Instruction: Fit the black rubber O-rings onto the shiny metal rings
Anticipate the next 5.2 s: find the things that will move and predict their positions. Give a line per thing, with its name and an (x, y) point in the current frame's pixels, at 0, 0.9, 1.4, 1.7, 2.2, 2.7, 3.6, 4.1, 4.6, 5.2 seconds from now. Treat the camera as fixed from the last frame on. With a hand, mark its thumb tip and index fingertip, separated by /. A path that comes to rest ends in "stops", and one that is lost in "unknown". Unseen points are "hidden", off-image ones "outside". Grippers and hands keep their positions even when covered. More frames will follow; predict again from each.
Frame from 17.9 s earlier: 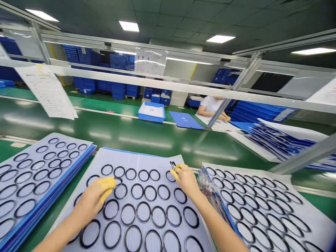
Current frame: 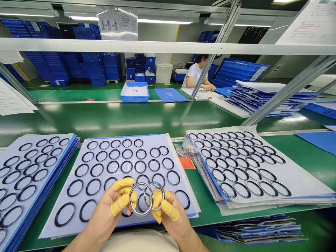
stack of shiny metal rings: (154, 196) (160, 195) (165, 188) (168, 184) (167, 191) (168, 194) (172, 191) (168, 196) (168, 195) (170, 187)
shiny metal ring: (138, 143) (138, 143) (143, 141) (157, 177) (159, 192) hidden hidden hidden hidden hidden
shiny metal ring: (127, 143) (127, 143) (127, 143) (127, 143) (127, 143) (127, 143) (156, 186) (158, 197) hidden hidden
shiny metal ring: (116, 143) (116, 143) (116, 143) (116, 143) (116, 143) (116, 143) (116, 143) (116, 143) (116, 143) (137, 147)
left hand: (130, 193)/(132, 183) (140, 162)/(143, 159) (146, 143)/(145, 142) (156, 165)/(154, 161) (158, 178)/(160, 172) (128, 143)/(128, 139) (156, 170)/(154, 166) (156, 177)/(156, 173) (139, 156)/(141, 153) (133, 144)/(133, 148)

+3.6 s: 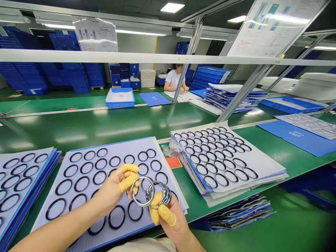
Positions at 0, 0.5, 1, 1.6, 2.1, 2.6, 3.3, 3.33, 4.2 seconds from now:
stack of shiny metal rings: (160, 194) (156, 198) (154, 199) (157, 191) (152, 197) (152, 202) (151, 196) (152, 196) (151, 200)
shiny metal ring: (143, 191) (143, 201) hidden hidden hidden hidden hidden hidden hidden
shiny metal ring: (102, 152) (102, 152) (102, 152) (122, 154) (141, 199) (143, 204) hidden hidden hidden
shiny metal ring: (89, 155) (89, 155) (89, 155) (89, 155) (89, 155) (89, 155) (90, 151) (95, 150) (140, 203)
left hand: (139, 175)/(138, 172) (139, 182)/(140, 178) (126, 163)/(127, 159) (118, 151)/(118, 156) (136, 183)/(138, 177) (139, 187)/(141, 182) (103, 150)/(103, 148) (105, 150)/(105, 148) (137, 190)/(135, 199)
right hand: (160, 207)/(152, 214) (156, 216)/(146, 219) (161, 206)/(153, 203) (158, 198)/(153, 198) (156, 211)/(146, 215) (158, 217)/(145, 218) (155, 205)/(151, 206) (155, 205)/(151, 205) (154, 215)/(144, 217)

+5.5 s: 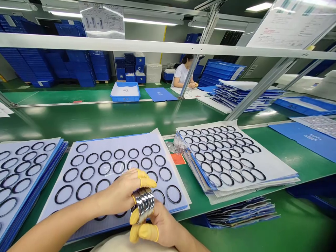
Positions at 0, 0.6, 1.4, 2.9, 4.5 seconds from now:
stack of shiny metal rings: (143, 203) (144, 201) (155, 193) (147, 213) (146, 208)
left hand: (140, 190)/(156, 191) (139, 199)/(153, 191) (91, 142)/(90, 140) (139, 213)/(153, 189) (126, 227)/(135, 246)
right hand: (139, 233)/(130, 232) (139, 220)/(131, 218) (154, 201)/(145, 199) (132, 240)/(126, 234) (123, 239)/(125, 226)

